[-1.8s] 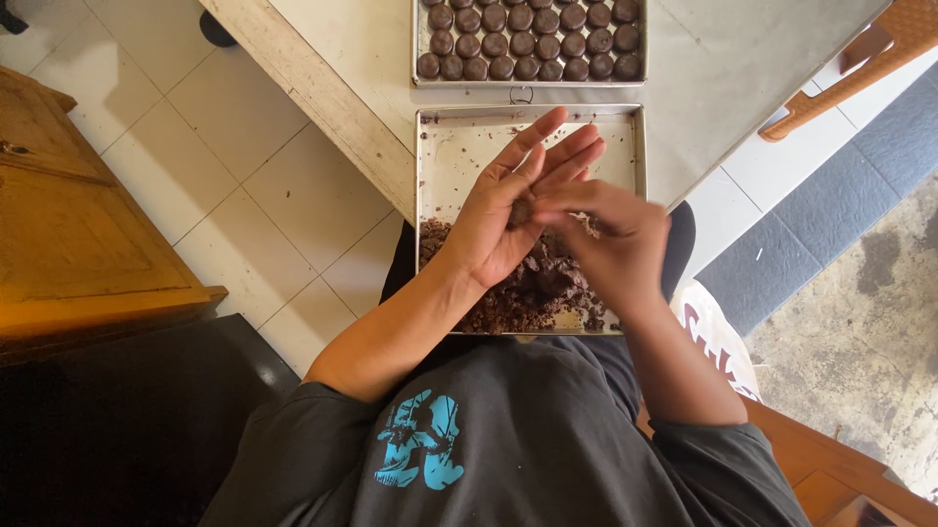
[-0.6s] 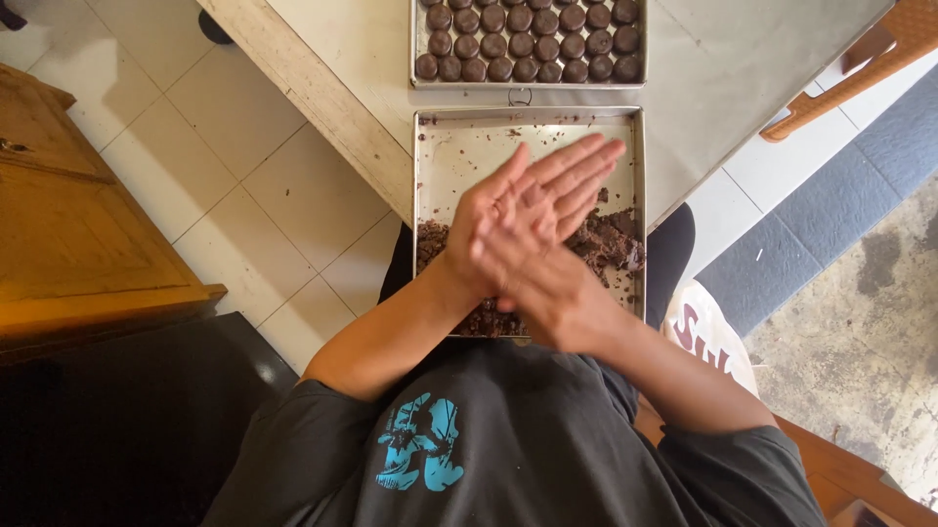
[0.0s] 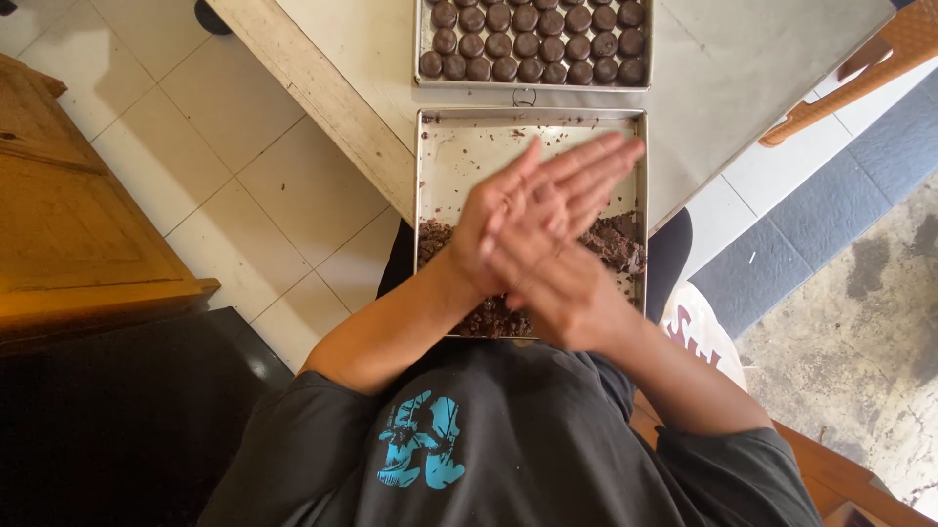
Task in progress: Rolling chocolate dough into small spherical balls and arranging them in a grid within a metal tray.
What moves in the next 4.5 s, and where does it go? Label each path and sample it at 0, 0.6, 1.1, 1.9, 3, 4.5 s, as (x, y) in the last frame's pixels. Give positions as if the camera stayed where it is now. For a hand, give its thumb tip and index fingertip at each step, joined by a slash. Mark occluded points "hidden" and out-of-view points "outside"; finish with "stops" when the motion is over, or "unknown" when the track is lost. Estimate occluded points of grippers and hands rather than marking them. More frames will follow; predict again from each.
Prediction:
chocolate dough ball: hidden hidden (541, 190) (501, 226) hidden (508, 202)
left hand: (535, 140)/(619, 140) (528, 136)/(614, 140) (527, 131)/(607, 129) (534, 135)/(619, 139) (515, 130)/(598, 119) (499, 122)/(579, 107)
right hand: (535, 265)/(502, 240) (519, 271)/(493, 240) (561, 237)/(551, 177) (499, 274)/(494, 245) (494, 299)/(480, 255) (511, 279)/(512, 229)

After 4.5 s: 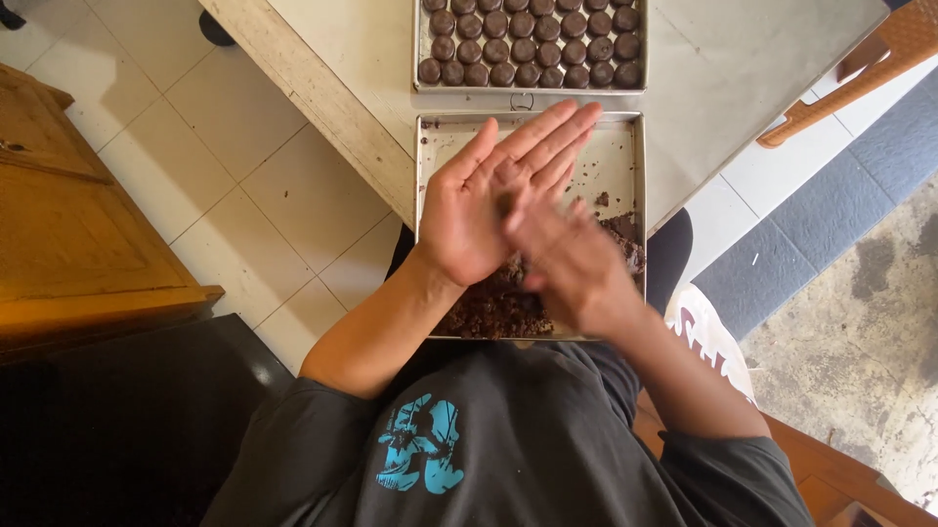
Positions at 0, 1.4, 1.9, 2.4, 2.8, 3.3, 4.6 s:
chocolate dough ball: (507, 203) (551, 218) (513, 221) (505, 213) (505, 212) hidden (503, 235)
left hand: (497, 124)/(576, 109) (503, 128)/(580, 109) (505, 126)/(588, 108) (511, 135)/(562, 100) (506, 131)/(561, 96) (497, 128)/(575, 99) (533, 139)/(621, 140)
right hand: (512, 279)/(512, 230) (574, 211)/(551, 187) (563, 219)/(533, 203) (522, 228)/(515, 222) (528, 276)/(512, 217) (522, 296)/(499, 226) (496, 310)/(479, 257)

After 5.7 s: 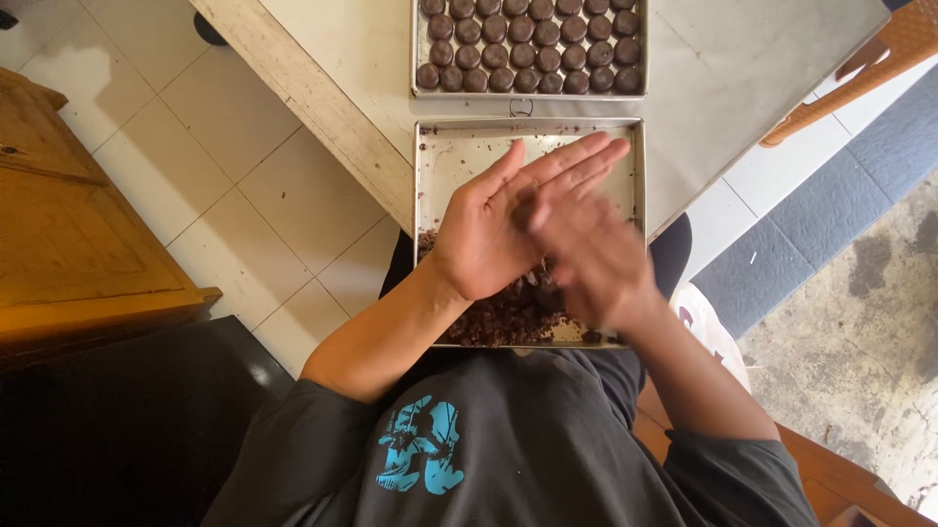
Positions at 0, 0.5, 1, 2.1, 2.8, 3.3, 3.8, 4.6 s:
chocolate dough ball: (525, 215) hidden hidden (515, 223) (507, 233) (511, 233) (511, 228) (510, 222)
left hand: (517, 148)/(610, 137) (528, 141)/(617, 142) (518, 137)/(605, 132) (499, 126)/(589, 107) (499, 133)/(594, 110) (496, 132)/(594, 110) (493, 130)/(590, 102) (494, 131)/(580, 91)
right hand: (543, 288)/(523, 222) (508, 302)/(496, 252) (525, 307)/(513, 252) (536, 300)/(518, 210) (532, 321)/(508, 218) (553, 320)/(527, 215) (547, 323)/(538, 224) (514, 313)/(500, 229)

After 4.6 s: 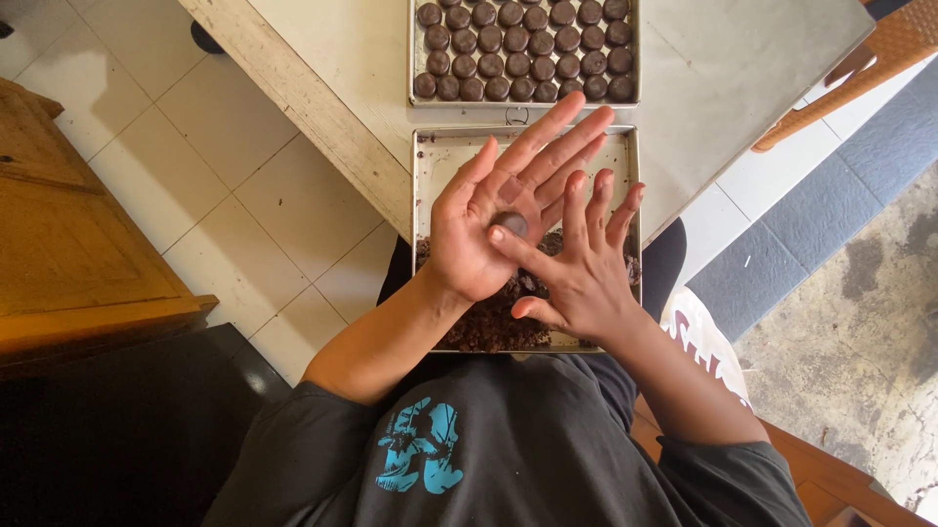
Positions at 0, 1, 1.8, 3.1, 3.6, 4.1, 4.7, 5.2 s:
left hand: (493, 140)/(577, 100) (501, 143)/(574, 106) (501, 142)/(588, 102) (486, 142)/(584, 101) (498, 145)/(593, 110) (505, 140)/(608, 117) (504, 142)/(596, 109) (511, 148)/(594, 109)
right hand: (514, 318)/(498, 236) (523, 243)/(525, 224) (521, 316)/(501, 233) (561, 317)/(527, 214) (558, 311)/(525, 214) (556, 306)/(512, 222) (535, 320)/(517, 236) (536, 316)/(515, 230)

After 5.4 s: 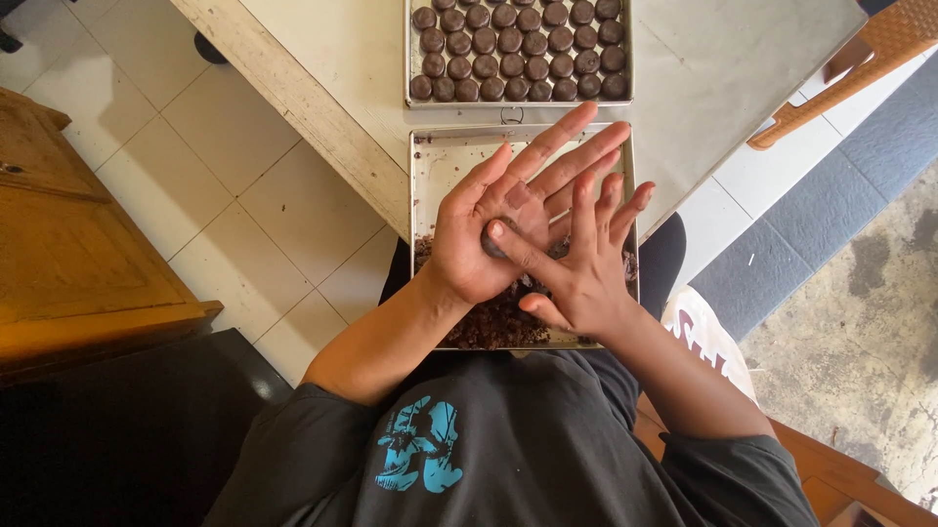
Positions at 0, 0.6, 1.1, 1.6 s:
right hand: (523, 307)/(498, 232) (514, 316)/(490, 242) (565, 263)/(544, 215) (536, 254)/(521, 232)

